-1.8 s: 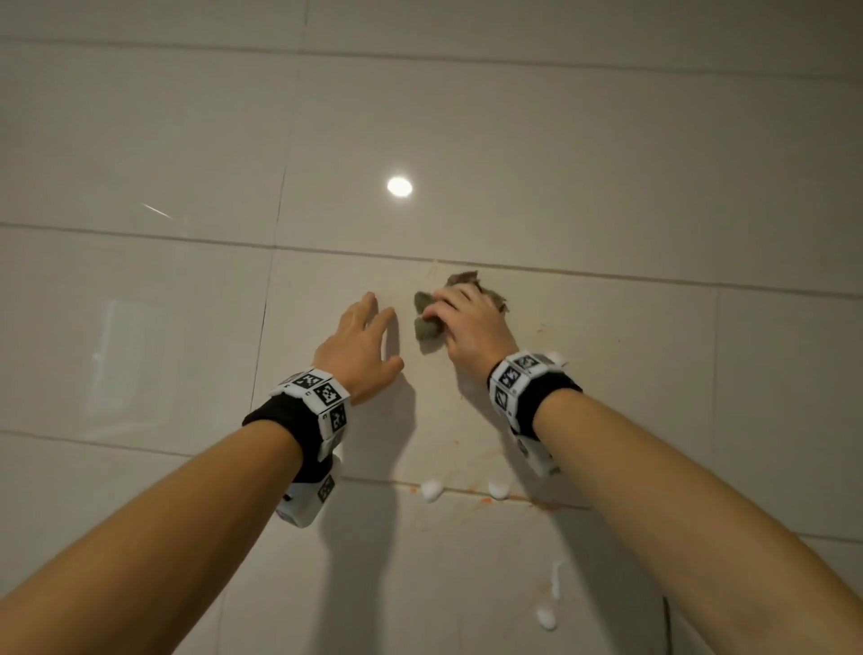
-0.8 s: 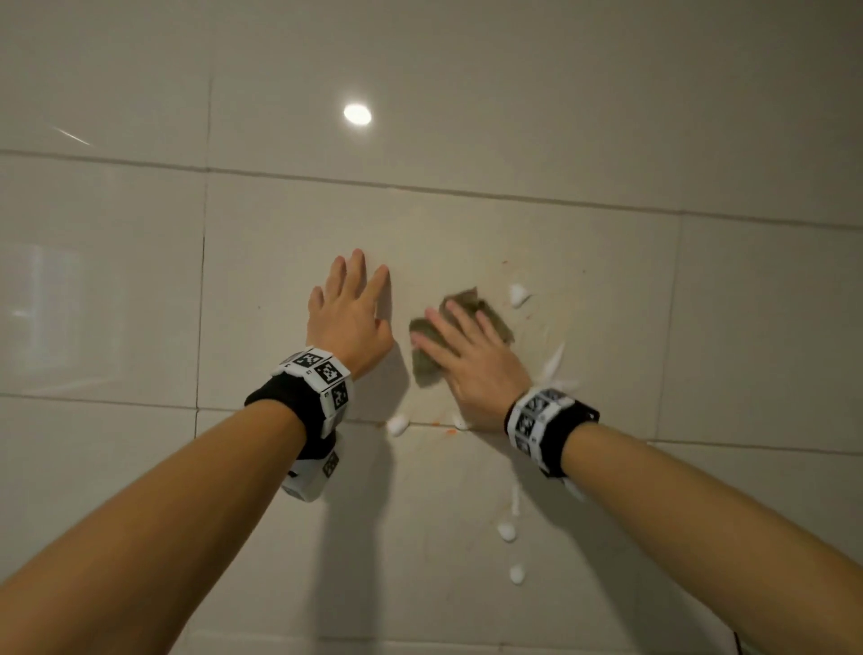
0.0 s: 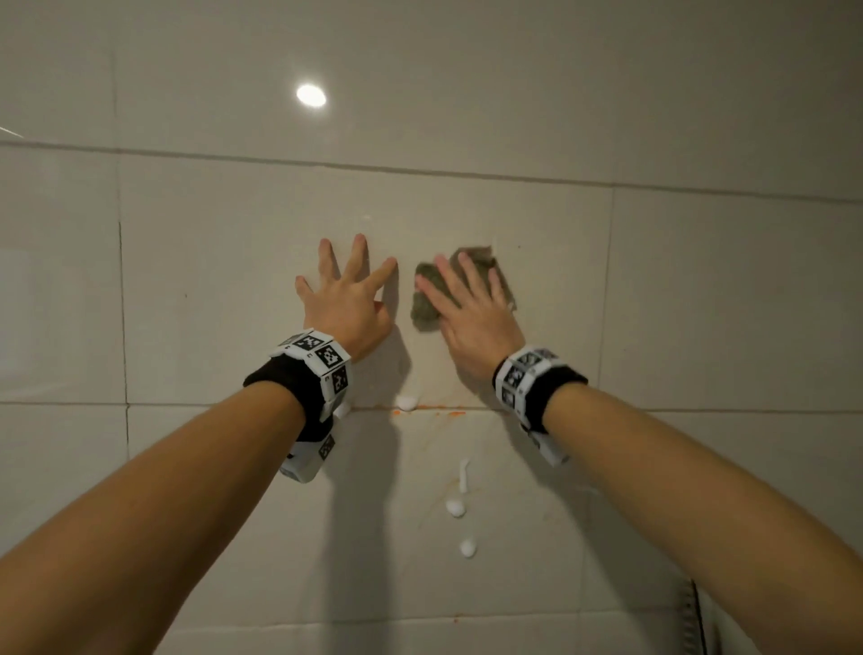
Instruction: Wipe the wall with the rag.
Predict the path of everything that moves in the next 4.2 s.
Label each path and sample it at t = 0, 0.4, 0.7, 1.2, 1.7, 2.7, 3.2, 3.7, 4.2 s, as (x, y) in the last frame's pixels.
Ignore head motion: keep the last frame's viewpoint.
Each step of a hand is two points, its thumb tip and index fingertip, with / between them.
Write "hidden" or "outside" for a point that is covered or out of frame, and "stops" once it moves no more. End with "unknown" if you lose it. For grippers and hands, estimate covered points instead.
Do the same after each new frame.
olive green rag: (462, 286) (490, 335) (509, 287) (528, 375) (588, 242) (339, 380) (454, 403) (344, 392) (382, 400)
left hand: (380, 297)/(392, 261) (407, 313)/(414, 270) (408, 316)/(421, 278) (429, 328)/(439, 290) (418, 338)/(437, 291) (271, 394)/(288, 339) (281, 398)/(303, 340) (210, 428)/(235, 360) (211, 422)/(233, 357)
right hand: (448, 327)/(423, 281) (470, 367)/(456, 316) (491, 325)/(472, 279) (504, 405)/(494, 360) (565, 268)/(565, 223) (304, 422)/(292, 383) (430, 433)/(412, 404) (326, 431)/(304, 401) (362, 433)/(340, 403)

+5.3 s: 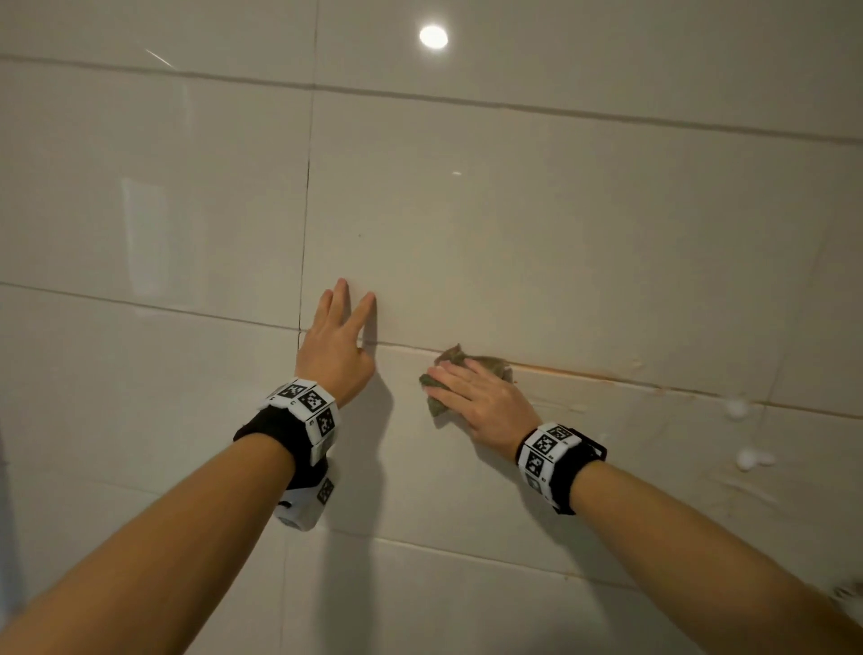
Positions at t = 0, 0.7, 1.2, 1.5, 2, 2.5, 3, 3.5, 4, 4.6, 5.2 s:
olive green rag: (462, 378) (415, 365) (608, 394) (577, 389) (611, 398) (659, 345) (587, 314) (467, 239) (419, 215) (461, 370) (451, 351)
left hand: (356, 341)/(365, 290) (348, 345)/(359, 286) (438, 358)/(449, 299) (440, 357)/(446, 293) (463, 370)/(471, 305) (475, 365)/(485, 301) (438, 351)/(439, 283) (350, 326)/(348, 260) (323, 336)/(324, 282) (336, 382)/(342, 321) (372, 383)/(385, 317)
right hand: (462, 417)/(430, 389) (410, 395)/(385, 371) (596, 412)/(571, 390) (568, 408)/(544, 389) (596, 413)/(575, 393) (641, 367)/(635, 329) (572, 348)/(556, 305) (446, 278)/(431, 230) (400, 246)/(383, 204) (452, 400)/(424, 365) (449, 379)/(422, 345)

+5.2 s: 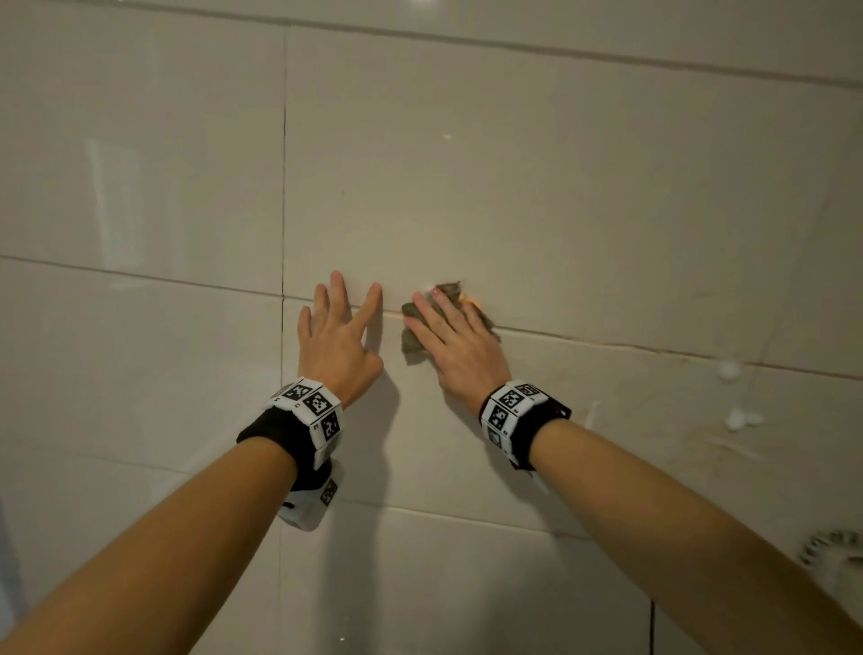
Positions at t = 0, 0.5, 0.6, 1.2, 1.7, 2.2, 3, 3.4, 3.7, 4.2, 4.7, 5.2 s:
olive green rag: (442, 317) (586, 336) (628, 342) (605, 343) (725, 362) (683, 332) (832, 233) (731, 377) (814, 227) (721, 429) (773, 363) (657, 344)
left hand: (361, 351)/(373, 282) (477, 360)/(502, 285) (499, 362)/(527, 286) (489, 353)/(515, 283) (556, 361)/(589, 293) (575, 347)/(607, 282) (601, 334)/(633, 269) (638, 345)/(663, 282) (636, 350)/(668, 283) (644, 360)/(668, 291) (650, 366)/(674, 295) (587, 350)/(612, 293)
right hand: (441, 346)/(412, 311) (577, 362)/(551, 331) (616, 369)/(593, 337) (596, 370)/(573, 336) (720, 389)/(705, 343) (664, 352)/(646, 315) (793, 253)/(798, 207) (740, 417)/(702, 373) (787, 267)/(775, 222) (730, 467)/(687, 435) (759, 385)/(750, 337) (637, 373)/(624, 345)

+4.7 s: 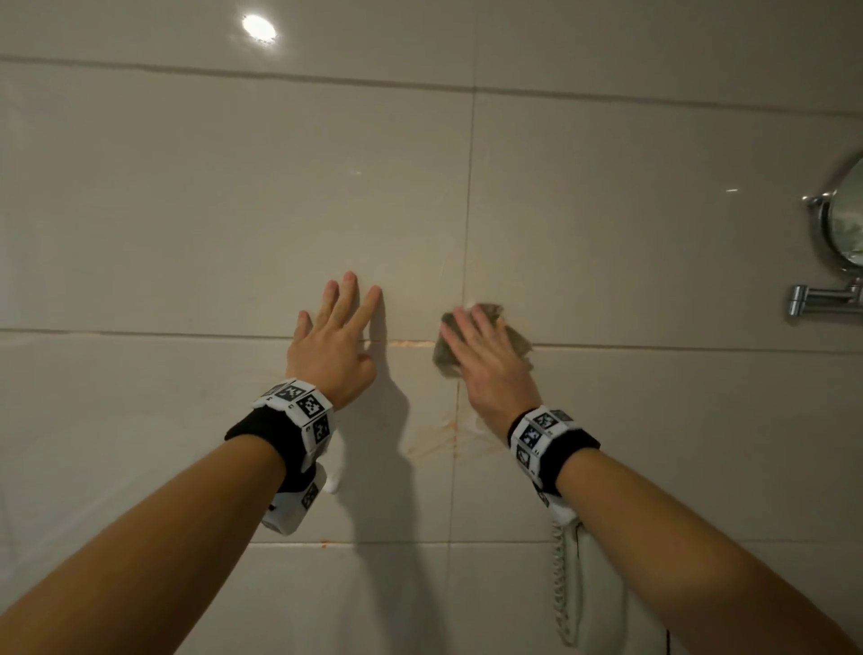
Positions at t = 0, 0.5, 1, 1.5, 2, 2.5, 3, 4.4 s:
olive green rag: (480, 339) (378, 334) (417, 333) (516, 337) (367, 327) (358, 330) (522, 338) (563, 340)
left hand: (359, 355)/(371, 285) (293, 346)/(316, 289) (325, 359)/(353, 297) (369, 356)/(398, 297) (251, 364)/(261, 293) (272, 355)/(284, 285) (413, 358)/(412, 300) (471, 370)/(493, 311)
right hand: (479, 362)/(451, 317) (366, 364)/(345, 338) (401, 357)/(388, 339) (508, 358)/(490, 341) (365, 353)/(338, 336) (350, 350)/(327, 338) (518, 366)/(493, 340) (561, 370)/(535, 346)

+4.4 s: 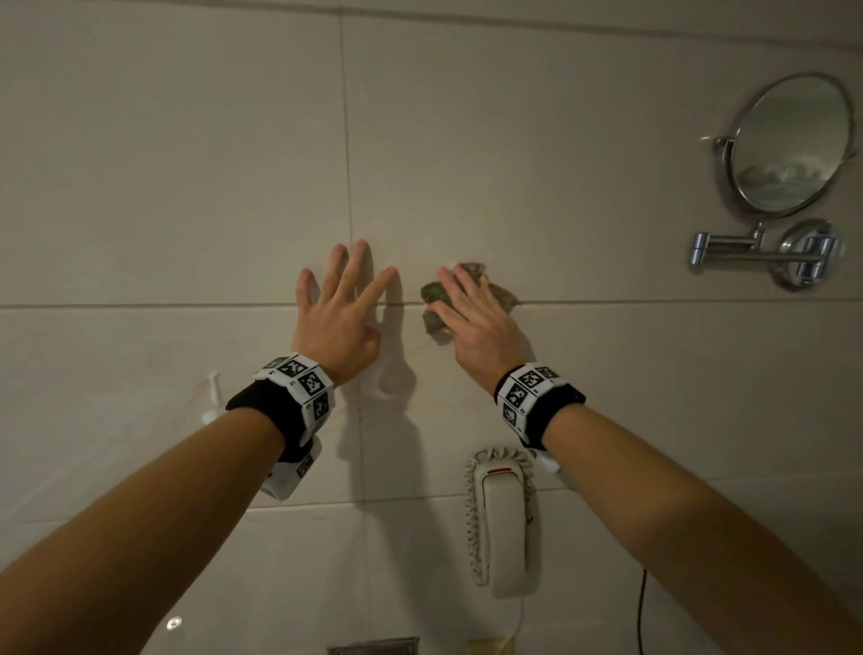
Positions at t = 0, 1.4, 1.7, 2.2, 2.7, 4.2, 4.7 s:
olive green rag: (465, 297) (525, 304) (587, 306) (537, 303) (640, 304) (378, 376) (385, 424)
left hand: (367, 333)/(387, 269) (461, 331)/(459, 264) (480, 330)/(476, 262) (452, 328)/(452, 266) (469, 327)/(462, 262) (272, 361)/(292, 306) (293, 395)/(306, 332)
right hand: (464, 329)/(436, 304) (515, 332)/(492, 306) (577, 335)/(556, 307) (530, 333)/(504, 307) (626, 327)/(614, 301) (395, 399)/(348, 376) (402, 440)/(353, 420)

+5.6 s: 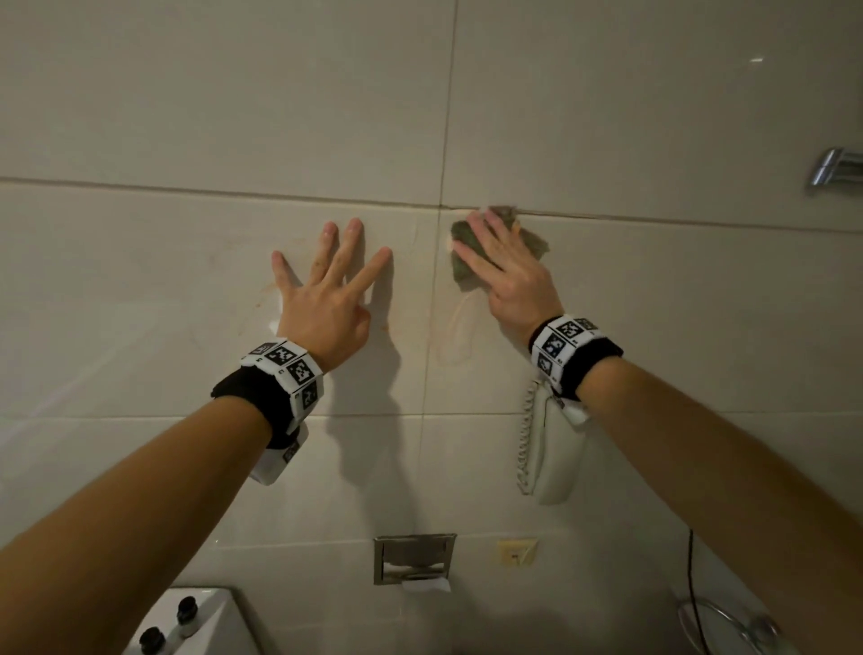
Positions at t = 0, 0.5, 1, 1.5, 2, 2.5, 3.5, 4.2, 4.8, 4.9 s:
olive green rag: (495, 246) (436, 344) (435, 229) (387, 247) (323, 327) (290, 339) (220, 206) (157, 226) (82, 151) (97, 217)
left hand: (353, 312)/(382, 250) (354, 319)/(378, 258) (302, 312)/(319, 237) (261, 302)/(281, 234) (202, 307)/(215, 230) (171, 309)/(183, 232) (91, 308)/(80, 220) (42, 311)/(23, 226) outside outside
right hand: (503, 273)/(463, 239) (437, 370)/(408, 329) (433, 261)/(405, 211) (393, 283)/(351, 237) (338, 352)/(291, 328) (307, 358)/(257, 333) (237, 247)/(172, 193) (178, 264)/(103, 216) (104, 201)/(18, 138) (119, 252)/(34, 209)

